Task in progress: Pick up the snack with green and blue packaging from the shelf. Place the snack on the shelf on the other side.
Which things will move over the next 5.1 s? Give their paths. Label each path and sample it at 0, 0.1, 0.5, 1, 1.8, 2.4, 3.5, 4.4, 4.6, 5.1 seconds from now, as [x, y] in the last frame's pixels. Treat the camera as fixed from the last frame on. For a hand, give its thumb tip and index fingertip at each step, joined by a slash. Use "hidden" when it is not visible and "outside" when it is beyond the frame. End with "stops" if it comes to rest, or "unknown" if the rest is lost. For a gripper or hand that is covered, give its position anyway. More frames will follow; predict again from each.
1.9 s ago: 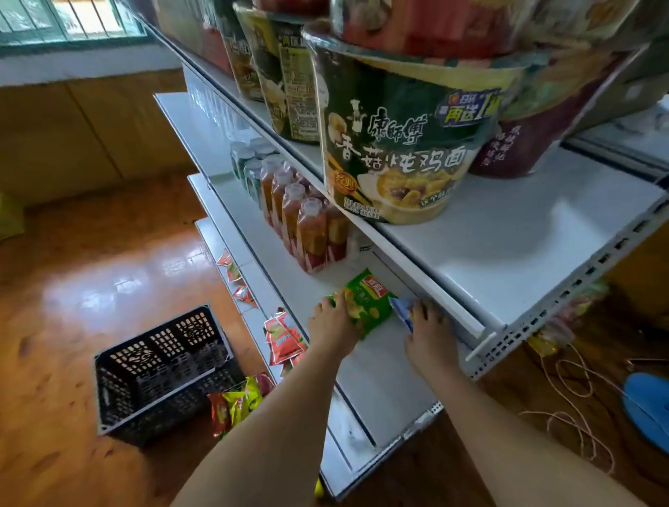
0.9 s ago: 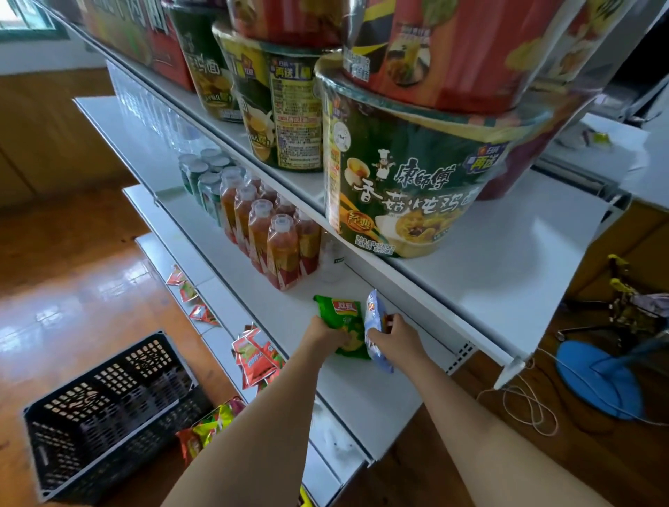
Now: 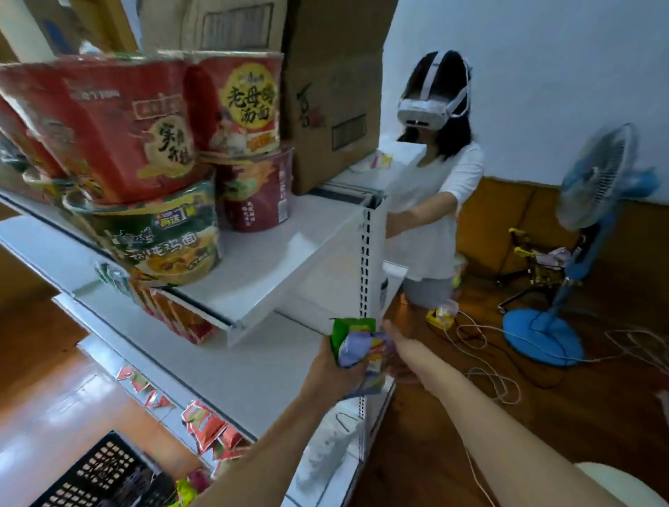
green chip bag: [349, 335] [393, 330] [660, 350] outside hidden hidden hidden hidden hidden hidden
light blue Lay's chip bag: [364, 362] [405, 360] [668, 391] outside outside hidden outside hidden hidden hidden
left hand: [364, 364]/[350, 344] [407, 360]/[394, 341] [631, 377]/[591, 358] outside outside unknown
right hand: [385, 320]/[382, 354] [419, 323]/[409, 345] [626, 375]/[623, 368] outside outside unknown

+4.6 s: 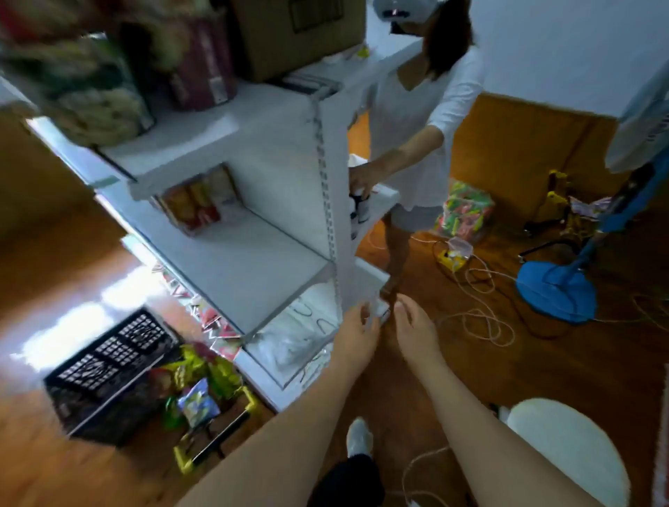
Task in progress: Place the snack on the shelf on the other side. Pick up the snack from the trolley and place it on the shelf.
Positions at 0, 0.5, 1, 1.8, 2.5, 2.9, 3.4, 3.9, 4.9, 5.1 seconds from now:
green chip bag: hidden hidden [82, 413] [167, 410] [61, 346] outside [26, 365] [456, 476] hidden hidden
light blue Lay's chip bag: [198, 402] [198, 402] [198, 402] [192, 408] [111, 355] [44, 364] [82, 387] outside hidden hidden
left hand: [378, 315]/[373, 306] [121, 399]/[121, 385] [77, 419]/[81, 406] [162, 422]/[162, 424] [65, 363]/[69, 363] [9, 368]/[13, 357] [51, 389]/[80, 350] outside/[437, 486] unknown
right hand: [397, 305]/[396, 296] [173, 381]/[180, 378] [117, 412]/[143, 395] [188, 408]/[196, 407] [110, 357]/[108, 360] [27, 376]/[47, 369] [14, 413]/[89, 355] outside unknown

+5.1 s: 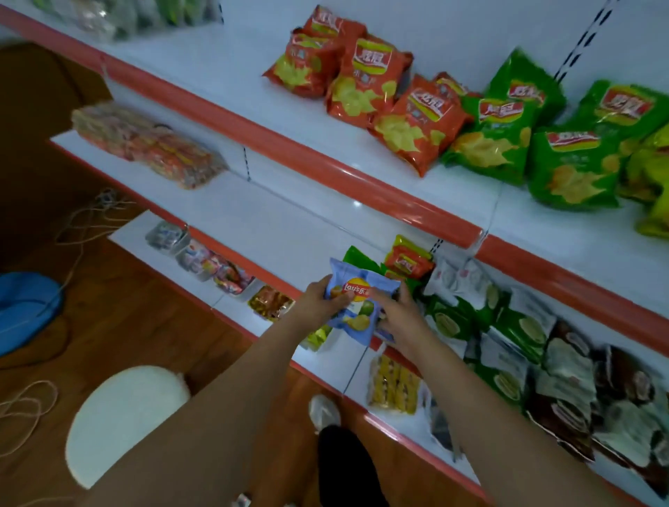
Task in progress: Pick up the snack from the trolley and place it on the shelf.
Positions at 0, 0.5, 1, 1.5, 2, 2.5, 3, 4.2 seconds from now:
green chip bag: [362, 260] [360, 225] [374, 233] stops
light blue Lay's chip bag: [359, 301] [357, 247] [366, 259] stops
left hand: [354, 292]/[348, 291] [348, 249]/[347, 245] [357, 256]/[330, 236] [163, 334]/[134, 312] outside unknown
right hand: [366, 287]/[386, 278] [378, 237]/[377, 249] [380, 249]/[388, 245] [192, 322]/[206, 291] outside unknown

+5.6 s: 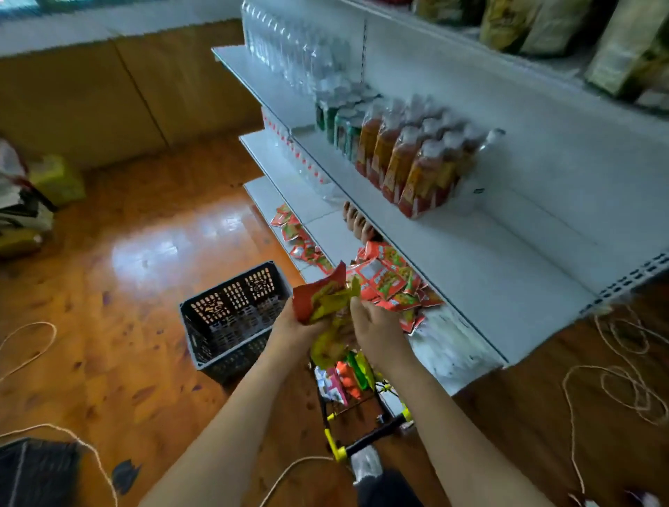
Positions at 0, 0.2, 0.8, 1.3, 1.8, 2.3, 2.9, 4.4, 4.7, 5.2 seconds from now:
red chip bag: [316, 293] [337, 322] hidden hidden hidden hidden hidden hidden hidden hidden
yellow chip bag: [333, 322] [354, 374] hidden hidden hidden hidden hidden hidden hidden hidden
left hand: [331, 325]/[322, 302] [350, 346]/[350, 332] unknown
right hand: [353, 297]/[356, 328] [373, 350]/[397, 329] unknown

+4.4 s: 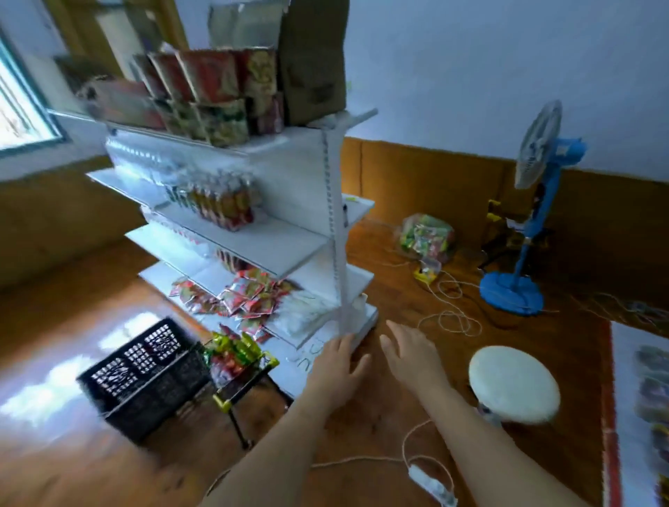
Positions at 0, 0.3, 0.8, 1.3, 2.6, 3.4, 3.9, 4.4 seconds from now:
yellow chip bag: hidden hidden [222, 341] [222, 341] [192, 311] [145, 229] [221, 228] [417, 338]
pink Lay's chip bag: hidden hidden [228, 331] [228, 331] [203, 308] [155, 238] [209, 248] [382, 365]
left hand: [367, 352]/[353, 330] [210, 369]/[201, 350] [145, 358]/[138, 349] [164, 333]/[156, 329] [200, 312]/[196, 319] [165, 245]/[165, 248] [233, 256]/[248, 253] [408, 381]/[426, 367]
right hand: [384, 334]/[388, 321] [233, 348]/[246, 332] [183, 341]/[196, 326] [203, 326]/[217, 314] [203, 312]/[209, 315] [178, 236]/[185, 243] [228, 249]/[251, 254] [402, 362]/[432, 377]

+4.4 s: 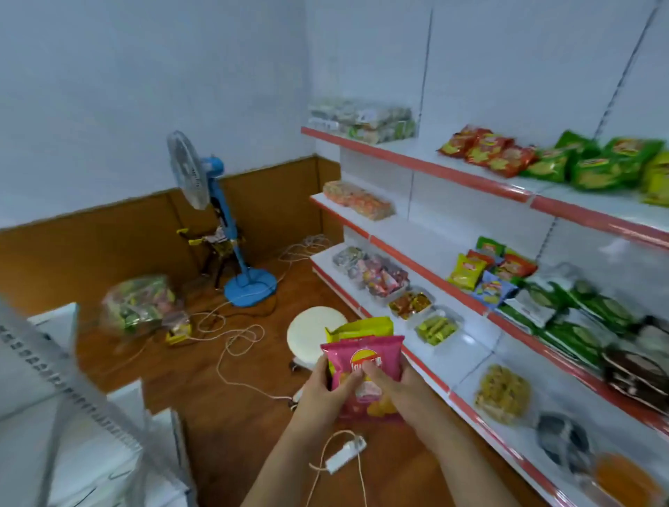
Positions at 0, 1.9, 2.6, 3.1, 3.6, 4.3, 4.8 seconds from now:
yellow chip bag: [360, 330] [452, 223] [450, 210] hidden hidden hidden hidden
pink Lay's chip bag: [365, 376] [448, 231] [443, 221] hidden hidden hidden hidden
left hand: [367, 371]/[351, 354] [452, 242]/[447, 241] [400, 246]/[383, 244] [262, 311]/[233, 316] outside outside outside
right hand: [359, 361]/[368, 351] [457, 224]/[460, 226] [409, 236]/[411, 235] [267, 293]/[258, 281] [192, 482]/[168, 471] outside outside

